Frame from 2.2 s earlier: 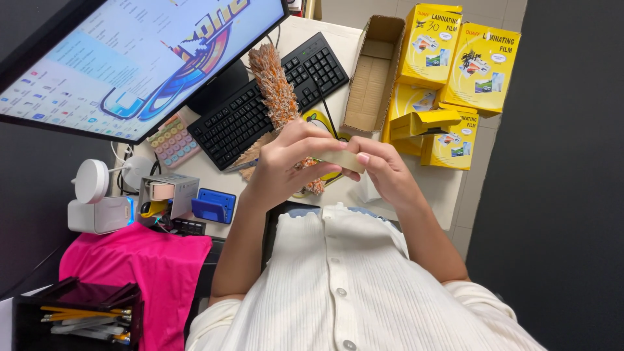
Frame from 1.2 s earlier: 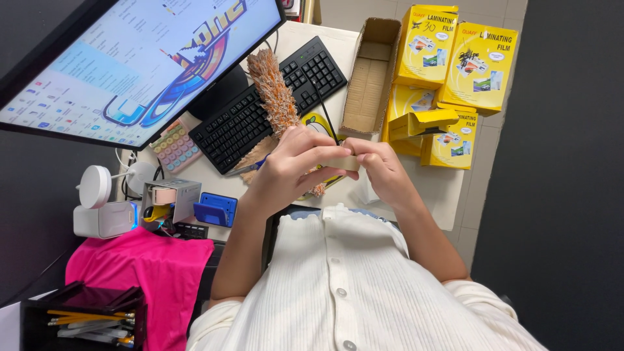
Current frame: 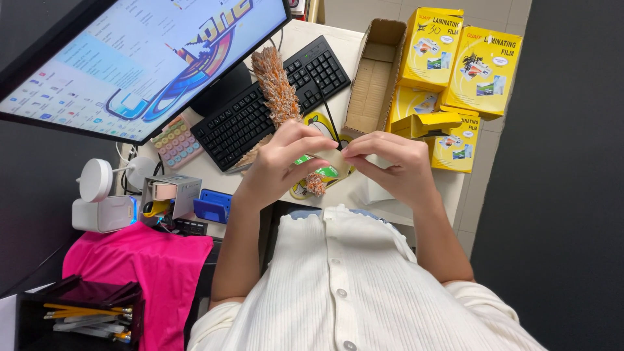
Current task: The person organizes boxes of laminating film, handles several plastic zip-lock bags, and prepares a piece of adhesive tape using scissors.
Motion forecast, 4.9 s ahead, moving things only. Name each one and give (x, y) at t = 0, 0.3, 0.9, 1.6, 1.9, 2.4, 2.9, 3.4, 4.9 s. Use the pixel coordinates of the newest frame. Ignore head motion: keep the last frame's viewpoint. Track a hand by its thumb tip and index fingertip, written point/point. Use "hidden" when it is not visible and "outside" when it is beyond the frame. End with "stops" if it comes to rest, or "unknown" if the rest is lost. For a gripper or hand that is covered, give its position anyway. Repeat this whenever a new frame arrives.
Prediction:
roll of clear tape: (326, 161) (320, 162) (314, 148) (313, 153) (317, 145) (298, 144) (263, 213) (280, 266) (298, 234)
left hand: (328, 167)/(331, 145) (323, 162)/(325, 143) (310, 139)/(312, 123) (315, 144)/(317, 126) (311, 130)/(315, 118) (304, 157)/(277, 130) (279, 217)/(247, 203) (283, 255)/(276, 245) (284, 229)/(284, 223)
right hand: (352, 158)/(350, 151) (343, 156)/(343, 148) (364, 128)/(363, 118) (336, 147)/(338, 136) (337, 135)/(339, 130) (308, 141)/(307, 137) (262, 211)/(259, 207) (257, 256)/(253, 256) (230, 235)/(228, 218)

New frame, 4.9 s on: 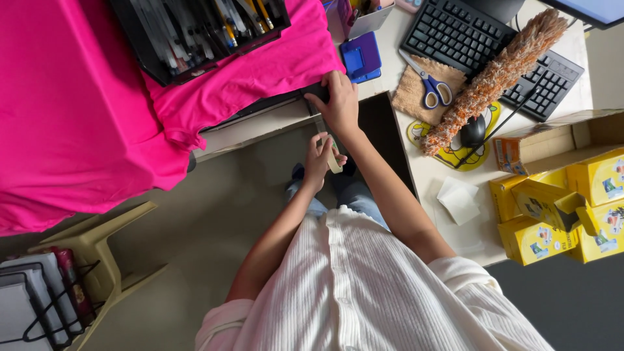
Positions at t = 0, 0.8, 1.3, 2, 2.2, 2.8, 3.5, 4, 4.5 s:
roll of clear tape: (331, 155) (329, 146) (324, 152) (323, 150) (322, 149) (324, 149) (329, 124) (328, 116) (329, 114)
blue-handled scissors: (428, 82) (426, 63) (385, 140) (354, 132) (354, 129) (357, 125) (359, 109) (354, 99) (322, 89)
left hand: (329, 140)/(327, 134) (326, 130)/(324, 122) (320, 138)/(323, 134) (318, 130)/(323, 130) (316, 130)/(321, 130) (318, 130)/(323, 129) (324, 103)/(328, 102) (321, 89)/(325, 89) (320, 88)/(324, 88)
right hand: (306, 96)/(326, 84) (427, 83)/(440, 77) (392, 145)/(390, 134) (364, 132)/(372, 122) (364, 127)/(372, 116) (367, 121)/(371, 113) (359, 118)/(364, 105) (350, 107)/(351, 91) (331, 90)/(336, 73)

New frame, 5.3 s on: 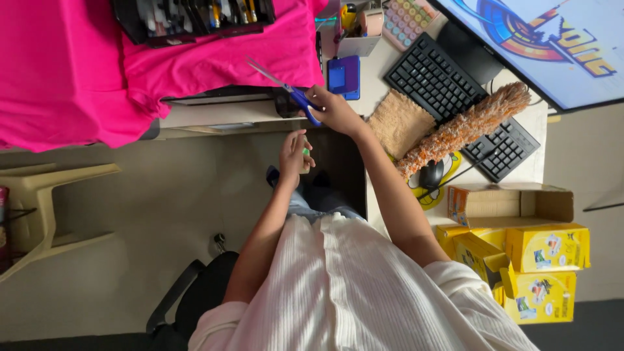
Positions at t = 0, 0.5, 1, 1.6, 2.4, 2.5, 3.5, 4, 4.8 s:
roll of clear tape: (304, 156) (305, 157) (304, 163) (306, 170) (309, 137) (309, 137) (308, 148) (309, 147) (315, 150)
blue-handled scissors: (293, 95) (352, 133) (333, 128) (337, 133) (324, 87) (319, 77) (304, 71) (331, 92) (347, 123)
left hand: (301, 135)/(306, 132) (300, 137)/(310, 143) (300, 142)/(310, 148) (307, 152)/(315, 158) (304, 109)/(314, 117) (303, 110)/(313, 117) (311, 125)/(315, 128) (306, 128)/(312, 130) (311, 128)/(319, 139)
right hand: (306, 110)/(310, 97) (364, 148)/(369, 140) (346, 137)/(348, 133) (352, 142)/(358, 135) (323, 109)/(335, 100) (313, 99)/(328, 91) (299, 98)/(321, 85) (332, 117)/(342, 102) (359, 137)/(366, 130)

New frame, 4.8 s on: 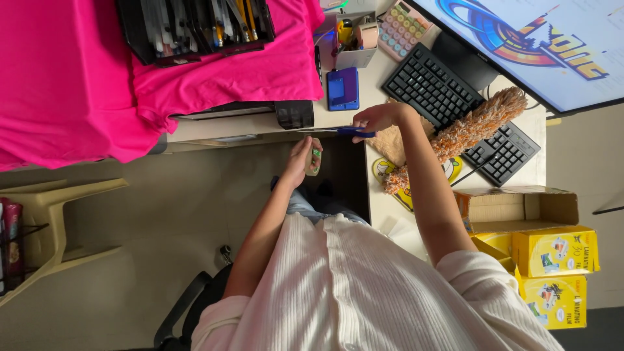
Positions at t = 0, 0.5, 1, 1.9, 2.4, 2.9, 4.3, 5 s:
roll of clear tape: (314, 159) (313, 175) (337, 138) (348, 90) (352, 107) stops
blue-handled scissors: (342, 131) (351, 144) (366, 100) (329, 107) stops
left hand: (308, 138)/(316, 148) (321, 160)/(327, 166) (349, 140)/(347, 123) (359, 112)/(360, 92) (316, 143)/(319, 134) (255, 136)/(260, 128) (245, 121)/(252, 116) (248, 123)/(252, 120)
right hand: (355, 143)/(361, 135) (363, 147)/(365, 143) (376, 120)/(382, 113) (360, 144)/(365, 132) (324, 151)/(325, 143) (276, 136)/(270, 129) (269, 118)/(263, 118) (263, 132)/(261, 133)

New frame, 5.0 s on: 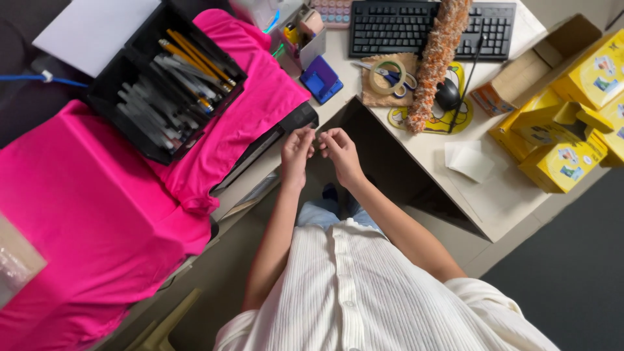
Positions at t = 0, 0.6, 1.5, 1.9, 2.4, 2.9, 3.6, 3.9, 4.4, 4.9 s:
small open yellow laminating film box: (559, 124) (559, 124) (588, 167) (572, 167) (575, 165) (559, 163) stops
strip of clear tape: (317, 136) (446, 171) hidden hidden (592, 180) (567, 207) (559, 218) (557, 217) hidden hidden
left hand: (310, 134)/(312, 131) (443, 169)/(446, 152) (551, 167)/(563, 161) (544, 168)/(561, 166) (569, 165)/(578, 163) (566, 202)/(567, 199) (541, 223)/(563, 211) (541, 221)/(562, 208) (576, 208)/(588, 202) (549, 156)/(555, 145)
right hand: (325, 136)/(324, 138) (452, 179)/(457, 185) (558, 202)/(569, 202) (561, 204)/(571, 205) (596, 207)/(600, 208) (569, 211)/(574, 224) (560, 219)/(568, 229) (563, 224)/(558, 229) (590, 215)/(595, 218) (580, 177)/(586, 173)

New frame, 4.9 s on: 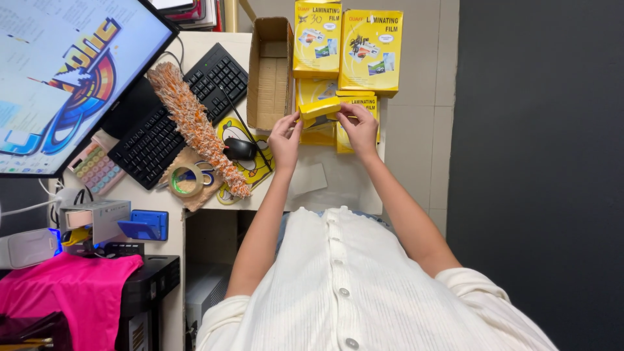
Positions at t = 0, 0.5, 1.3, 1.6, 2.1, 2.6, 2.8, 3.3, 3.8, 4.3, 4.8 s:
left hand: (301, 122)/(297, 111) (304, 124)/(296, 98) (308, 129)/(300, 122) (308, 132)/(306, 128) (315, 134)/(314, 129) (314, 132)/(314, 127) (314, 131)/(316, 125) (317, 125)/(308, 105) (295, 111)/(302, 101) (299, 108)/(291, 107) (313, 123)/(304, 93)
right hand: (339, 113)/(340, 106) (333, 119)/(342, 91) (334, 121)/(330, 103) (333, 120)/(330, 104) (332, 121)/(330, 104) (333, 122)/(332, 103) (332, 117)/(331, 97) (330, 116)/(329, 82) (335, 119)/(337, 108) (340, 108)/(349, 104) (325, 122)/(325, 115)

